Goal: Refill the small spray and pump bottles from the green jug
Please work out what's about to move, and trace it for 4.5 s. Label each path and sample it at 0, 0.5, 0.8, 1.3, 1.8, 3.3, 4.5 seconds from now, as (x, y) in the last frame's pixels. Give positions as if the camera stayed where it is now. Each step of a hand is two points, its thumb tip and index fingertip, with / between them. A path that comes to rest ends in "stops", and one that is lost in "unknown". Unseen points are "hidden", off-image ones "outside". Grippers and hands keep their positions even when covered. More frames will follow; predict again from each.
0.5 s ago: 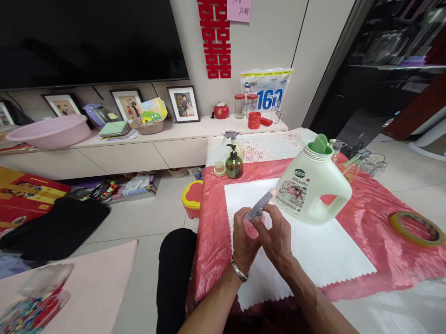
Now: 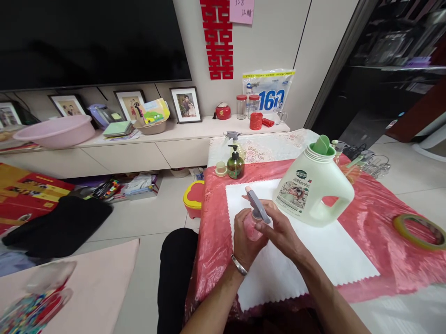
grey trigger spray head: (257, 206) (255, 207) (257, 208) (264, 211) (273, 203) (241, 196) (242, 196)
left hand: (268, 227)/(252, 211) (269, 227)/(252, 210) (269, 225)/(261, 212) (269, 228)/(250, 210) stops
right hand: (254, 222)/(248, 206) (258, 217)/(261, 195) (252, 224)/(254, 206) (262, 217)/(262, 196) (260, 215)/(262, 198) (247, 195)/(250, 192) (324, 193)/(326, 198)

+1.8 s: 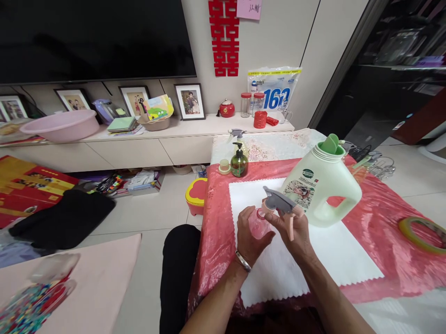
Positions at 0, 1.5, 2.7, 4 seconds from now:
grey trigger spray head: (279, 201) (245, 194) stops
pale green detergent jug: (321, 186) (321, 186) (312, 188) (371, 241)
right hand: (265, 214)/(267, 197) (251, 193)/(254, 191) (330, 194)/(332, 198) (412, 244)/(406, 230)

